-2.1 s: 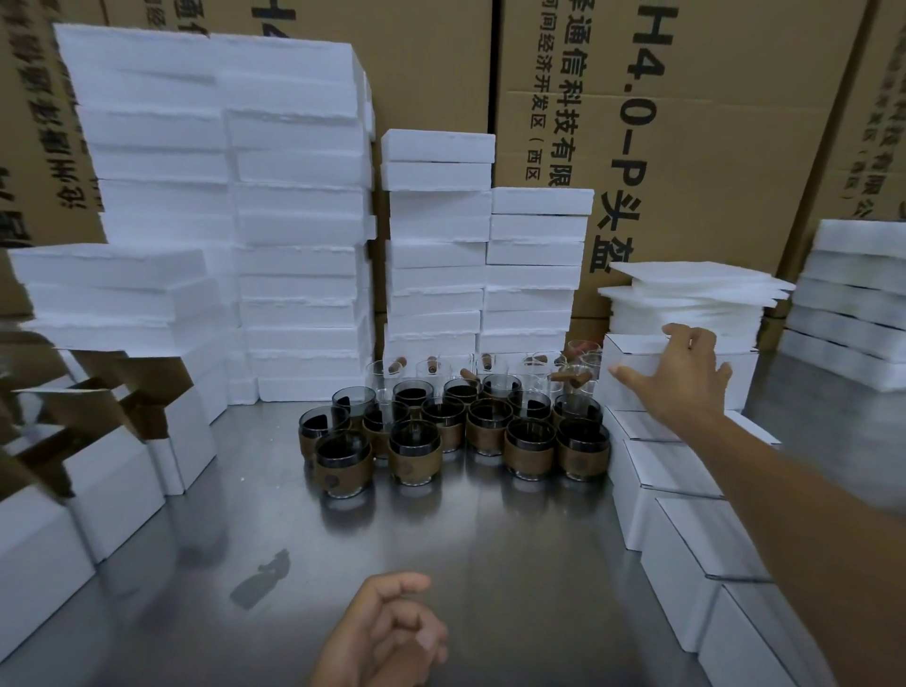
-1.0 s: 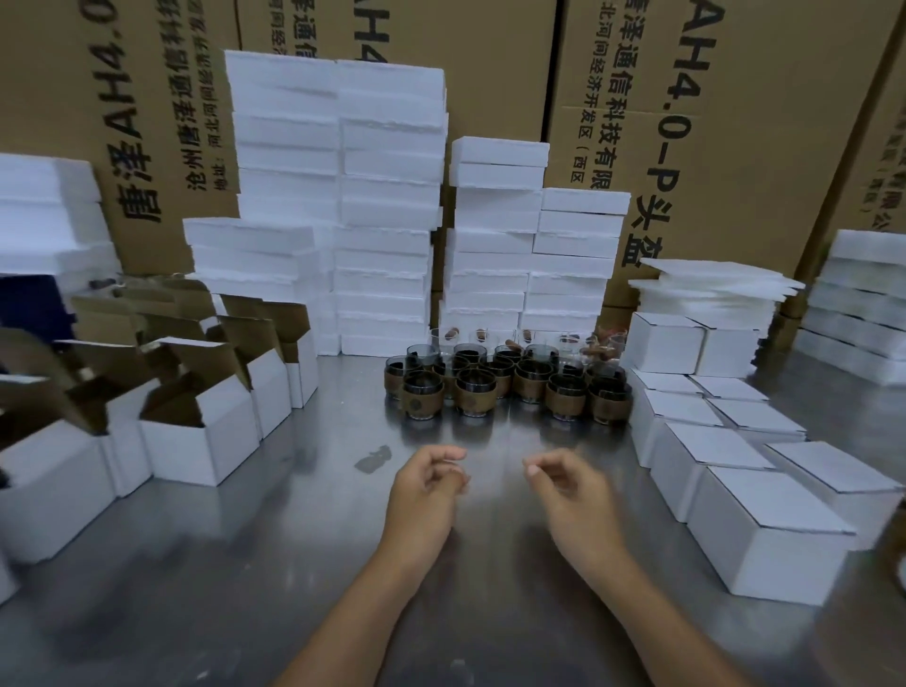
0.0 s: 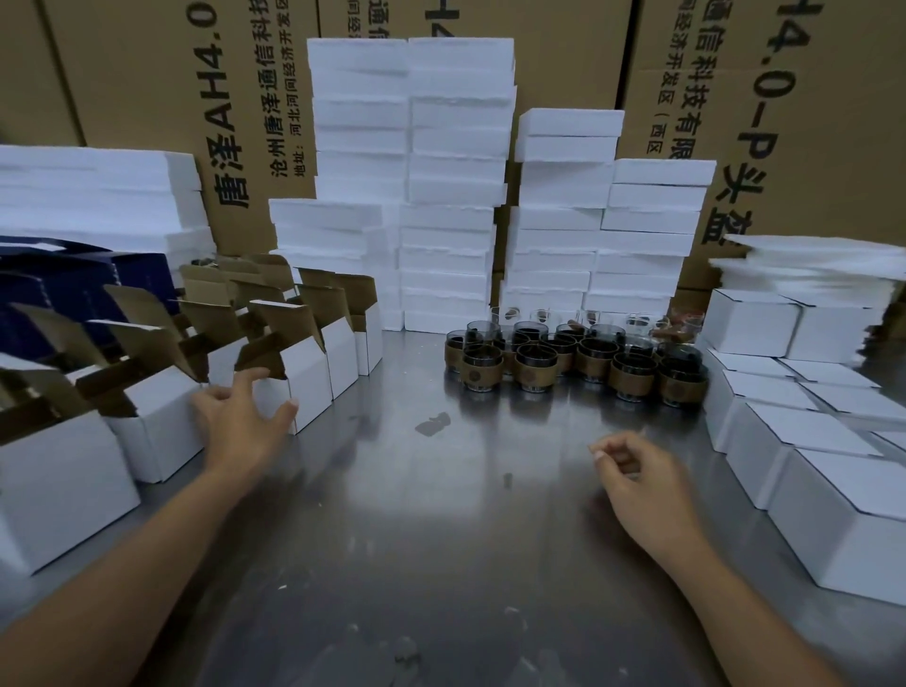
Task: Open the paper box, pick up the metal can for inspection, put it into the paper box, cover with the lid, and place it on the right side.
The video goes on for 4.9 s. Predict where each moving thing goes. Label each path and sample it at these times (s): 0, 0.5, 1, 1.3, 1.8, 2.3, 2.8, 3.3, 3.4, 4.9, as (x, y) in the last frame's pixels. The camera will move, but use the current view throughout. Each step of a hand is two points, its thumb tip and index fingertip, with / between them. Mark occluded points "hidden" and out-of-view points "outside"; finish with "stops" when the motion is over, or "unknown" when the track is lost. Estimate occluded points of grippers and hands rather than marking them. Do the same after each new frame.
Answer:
white paper box: (287, 382) (314, 381) (535, 417) (540, 425) (547, 423) (553, 411) (567, 410) stops
dark cup with brown sleeve: (633, 374) (633, 374) (633, 374) (633, 374) (633, 374) (633, 374) (633, 392) (661, 396) (677, 389) (603, 442)
left hand: (295, 397)/(263, 371) (342, 380)/(317, 370) (563, 421)/(519, 391) (566, 445)/(519, 395) (546, 424)/(537, 391) (531, 408)/(523, 398) (544, 414)/(542, 413) (536, 426)/(540, 406) (531, 424)/(533, 400) (544, 423)/(574, 431)
right hand: (595, 453)/(588, 455) (591, 450)/(586, 453) (590, 449)/(584, 451) (583, 455)/(579, 409) (611, 430)/(604, 400) (634, 399)/(645, 356) (615, 391)/(638, 385) (631, 391)/(699, 368) (645, 384)/(716, 373) (632, 422)/(579, 427)

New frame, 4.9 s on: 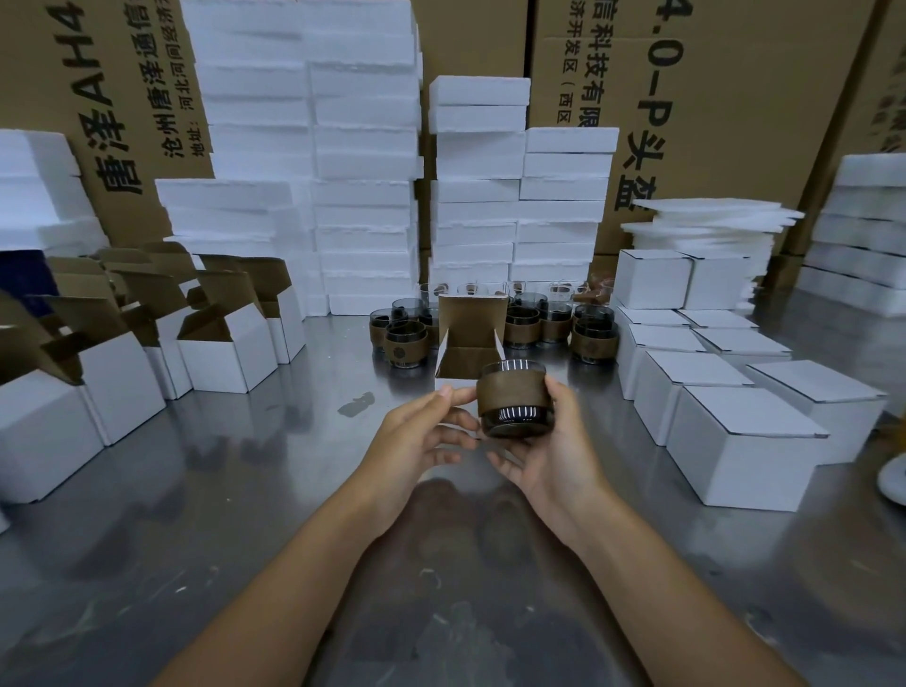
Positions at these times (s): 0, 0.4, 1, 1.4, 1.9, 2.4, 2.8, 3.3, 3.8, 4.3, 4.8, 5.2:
white paper box: (466, 371) (466, 371) (466, 371) (466, 371) (466, 371) (466, 371) (466, 371) (466, 371) (466, 371) (466, 371) (479, 413) (507, 440)
dark cup with brown sleeve: (514, 399) (508, 397) (497, 410) (487, 407) (489, 404) (502, 403) (502, 415) (500, 399) (501, 399) (494, 395) (502, 378) (515, 369)
left hand: (451, 386)/(484, 392) (446, 385)/(482, 393) (451, 382)/(491, 393) (459, 400)/(479, 383) (468, 408)/(470, 368) (463, 402)/(483, 388) (471, 401)/(494, 399) (468, 401)/(481, 380) (465, 398)/(470, 366) (457, 406)/(457, 358) (466, 407)/(462, 392) (489, 414)/(489, 415)
right hand: (539, 378)/(492, 388) (529, 373)/(489, 389) (457, 421)/(498, 386) (450, 439)/(488, 375) (455, 440)/(492, 368) (491, 384)/(506, 382) (510, 374)/(497, 389) (495, 383)/(496, 383) (473, 411)/(507, 369) (472, 407)/(500, 370) (479, 392)/(515, 341) (499, 378)/(521, 336)

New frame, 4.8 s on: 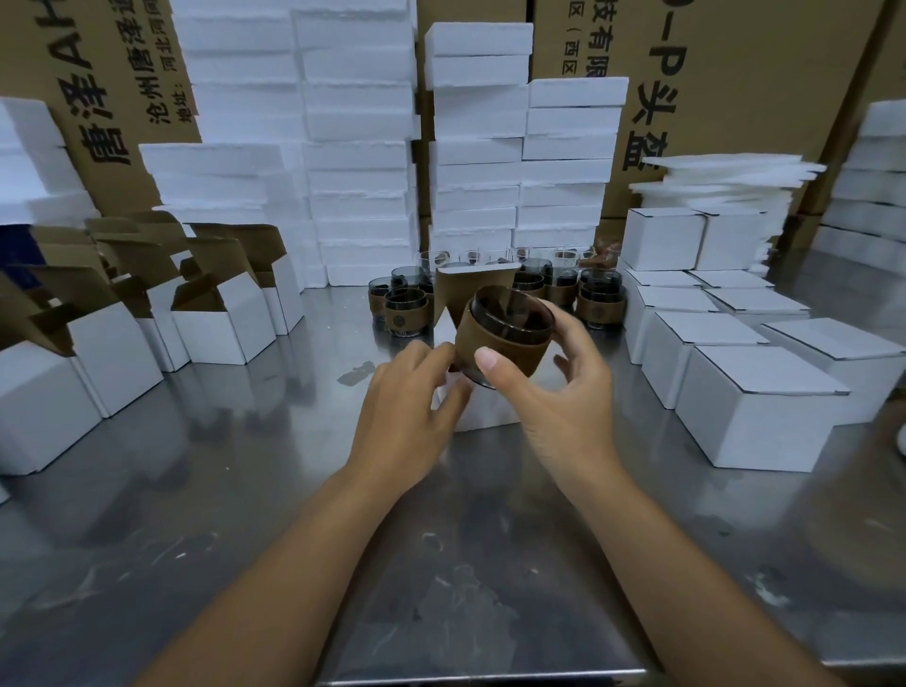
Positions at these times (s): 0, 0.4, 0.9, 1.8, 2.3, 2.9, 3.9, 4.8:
white paper box: (480, 375) (509, 402) (508, 402) (502, 398) (506, 400) (498, 403) (494, 402) (489, 399)
dark cup with brown sleeve: (504, 337) (517, 327) (519, 322) (494, 371) (506, 376) hidden hidden hidden
left hand: (468, 371)/(463, 357) (491, 377)/(491, 378) (497, 382)/(483, 389) (499, 390)/(473, 387) (454, 337)/(441, 305) (469, 364)/(466, 326) (463, 350)/(470, 351) (472, 364)/(455, 338)
right hand: (480, 353)/(517, 299) (500, 338)/(524, 292) (496, 354)/(516, 314) (500, 360)/(492, 398) (538, 346)/(547, 325) (519, 356)/(522, 328) (494, 358)/(497, 350) (445, 414)/(501, 348)

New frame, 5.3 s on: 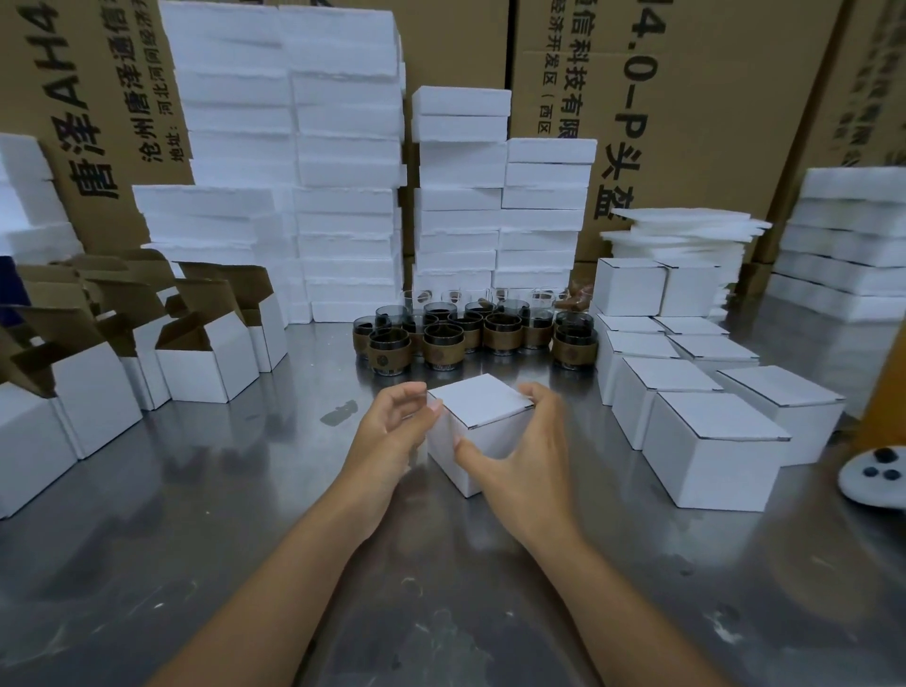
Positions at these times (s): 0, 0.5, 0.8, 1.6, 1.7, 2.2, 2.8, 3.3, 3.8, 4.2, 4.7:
white paper box: (480, 429) (559, 275) (665, 251) (693, 298) stops
white paper box: (207, 356) (207, 356) (207, 356) (207, 356) (207, 356) (207, 356) (207, 356) (212, 356) (324, 360) (405, 383) (419, 390)
left hand: (438, 398)/(431, 383) (427, 399)/(428, 389) (429, 402)/(432, 392) (430, 414)/(437, 404) (429, 412)/(437, 402) (428, 405)/(435, 396) (260, 360)/(255, 343) (221, 358)/(208, 348) (338, 348)/(332, 349) (434, 395)/(420, 376) (428, 389)/(416, 367)
right hand: (453, 436)/(511, 382) (552, 261)/(618, 214) (648, 236)/(715, 200) (670, 290)/(726, 270) (666, 288)/(732, 264) (499, 284)/(498, 274) (474, 420)/(469, 423) (466, 429)/(461, 418) (467, 424)/(464, 415) (452, 429)/(448, 378) (464, 369)/(450, 361)

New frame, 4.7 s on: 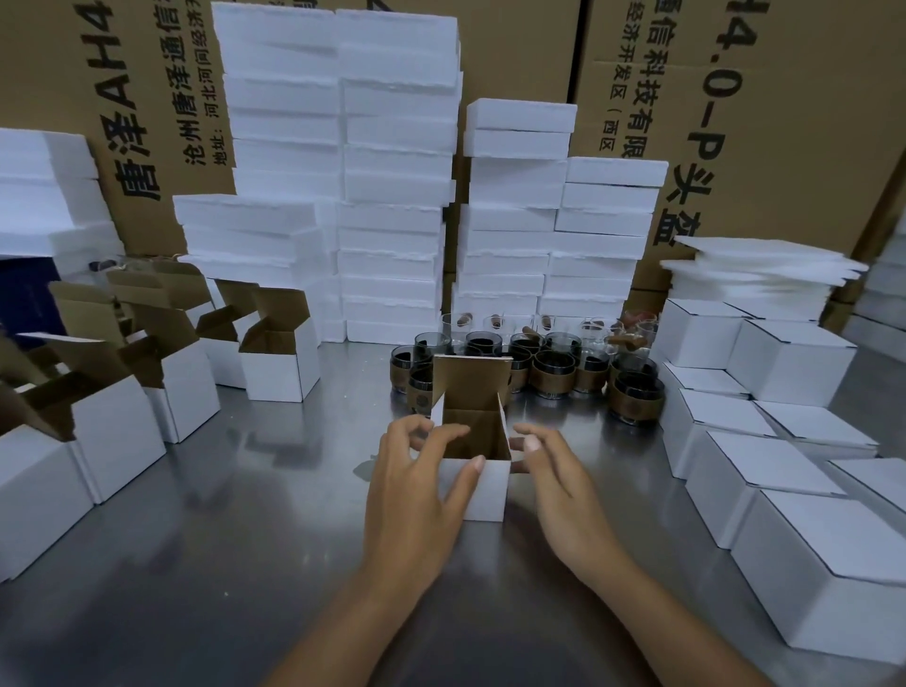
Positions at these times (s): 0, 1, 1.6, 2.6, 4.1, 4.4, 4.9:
dark cup with brown sleeve: (553, 370) (531, 420) (587, 432) (508, 483) (524, 493) stops
left hand: (481, 459)/(467, 429) (471, 451)/(457, 427) (458, 465)/(453, 441) (492, 500)/(502, 483) (493, 489)/(531, 491) (488, 497)/(525, 488) (538, 556)/(514, 466)
right hand: (523, 437)/(506, 425) (511, 424)/(541, 411) (566, 438)/(633, 407) (489, 509)/(506, 463) (482, 537)/(541, 447) (486, 537)/(537, 447) (488, 537)/(543, 465)

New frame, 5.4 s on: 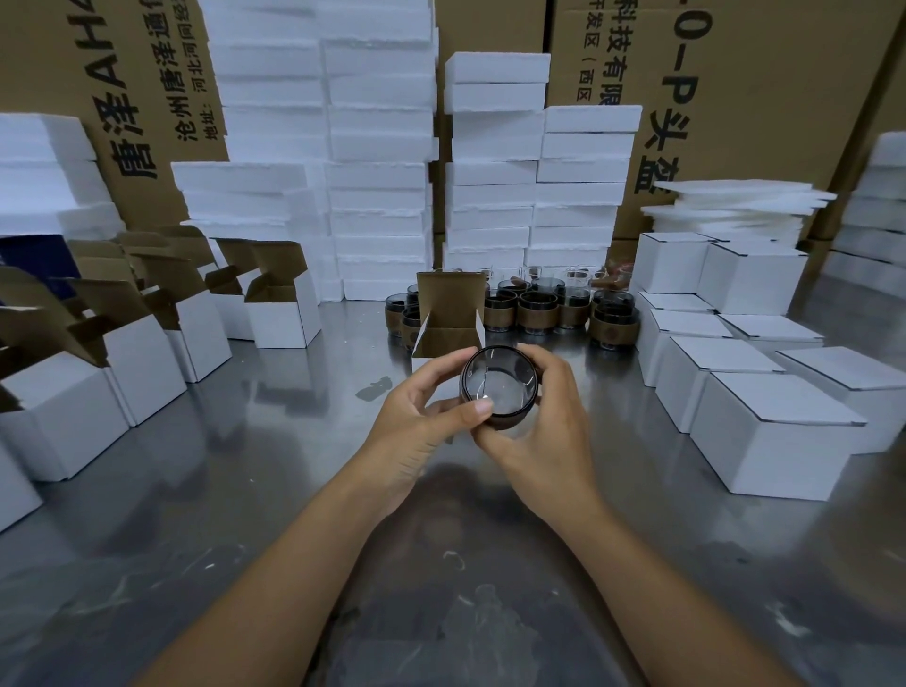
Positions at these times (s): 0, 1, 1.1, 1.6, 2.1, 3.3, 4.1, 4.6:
white paper box: (447, 351) (447, 351) (447, 351) (447, 351) (447, 351) (505, 413) stops
dark cup with brown sleeve: (500, 385) (504, 394) (506, 396) (509, 381) (499, 382) (521, 347) (521, 353) (499, 389)
left hand: (496, 403)/(484, 345) (485, 386)/(490, 361) (484, 385)/(491, 363) (480, 382)/(483, 351) (441, 369)/(448, 342) (481, 399)/(484, 403) (493, 407)/(483, 405) (496, 406)/(483, 404)
right hand: (463, 415)/(510, 346) (509, 357)/(505, 376) (510, 357)/(507, 379) (497, 367)/(512, 357) (464, 402)/(518, 356) (502, 365)/(543, 315) (492, 385)/(510, 375) (500, 385)/(495, 404)

